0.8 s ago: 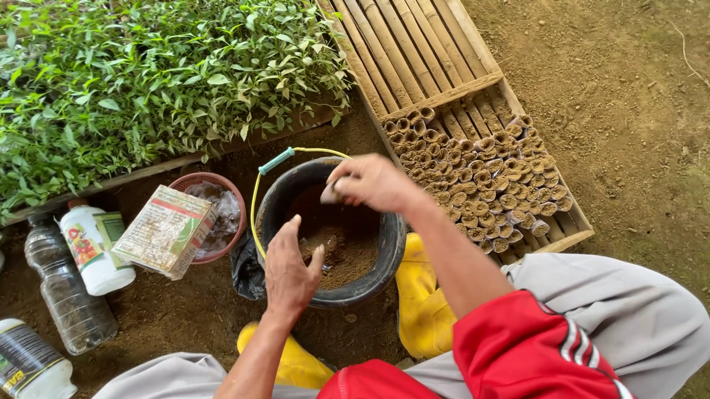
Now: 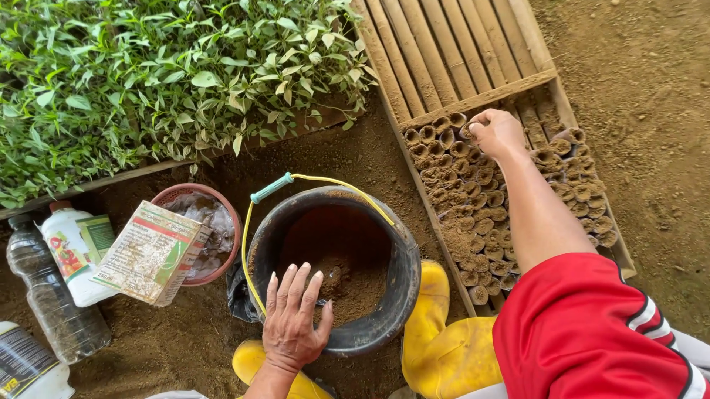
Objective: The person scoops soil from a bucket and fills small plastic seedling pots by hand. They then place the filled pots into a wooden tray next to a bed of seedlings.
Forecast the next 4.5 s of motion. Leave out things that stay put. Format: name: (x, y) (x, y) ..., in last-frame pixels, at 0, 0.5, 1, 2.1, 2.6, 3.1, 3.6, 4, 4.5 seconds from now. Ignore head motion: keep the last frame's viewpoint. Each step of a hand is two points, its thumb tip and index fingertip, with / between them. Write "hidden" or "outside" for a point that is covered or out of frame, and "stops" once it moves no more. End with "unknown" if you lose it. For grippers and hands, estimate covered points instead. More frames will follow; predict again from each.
small clear plastic seedling pot: hidden hidden hidden (338, 294) (336, 294) (328, 294) (321, 287) (320, 294) (326, 296)
left hand: (328, 305)/(318, 272) (326, 305)/(319, 271) (322, 300)/(319, 273) (321, 308)/(318, 286) (331, 305)/(329, 302) (314, 307)/(316, 295) (319, 296)/(320, 293) (313, 309)/(310, 295) (330, 311)/(330, 300)
right hand: (476, 130)/(472, 129) (462, 132)/(472, 133) (471, 128)/(483, 123) (347, 299)/(348, 301) (345, 288)/(336, 282) (339, 299)/(334, 295) (324, 315)/(326, 304) (332, 297)/(341, 292) (334, 298)/(343, 292)

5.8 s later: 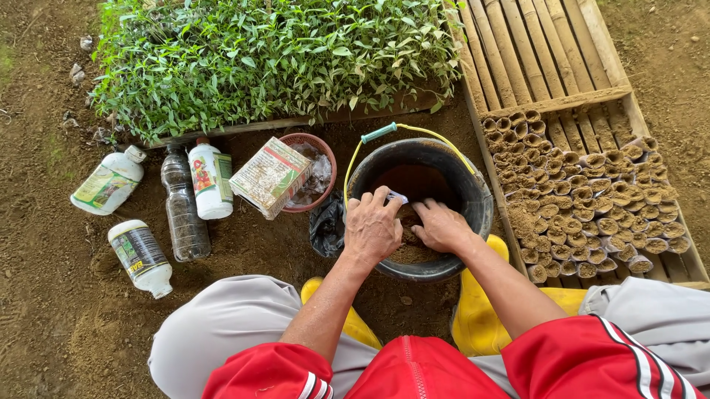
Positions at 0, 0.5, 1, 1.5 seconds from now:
handful of brown soil: hidden (407, 231) (421, 179) (399, 191)
right hand: (416, 228)/(417, 208) (406, 243)/(412, 245) (429, 151)/(420, 164) (406, 166)/(400, 173)

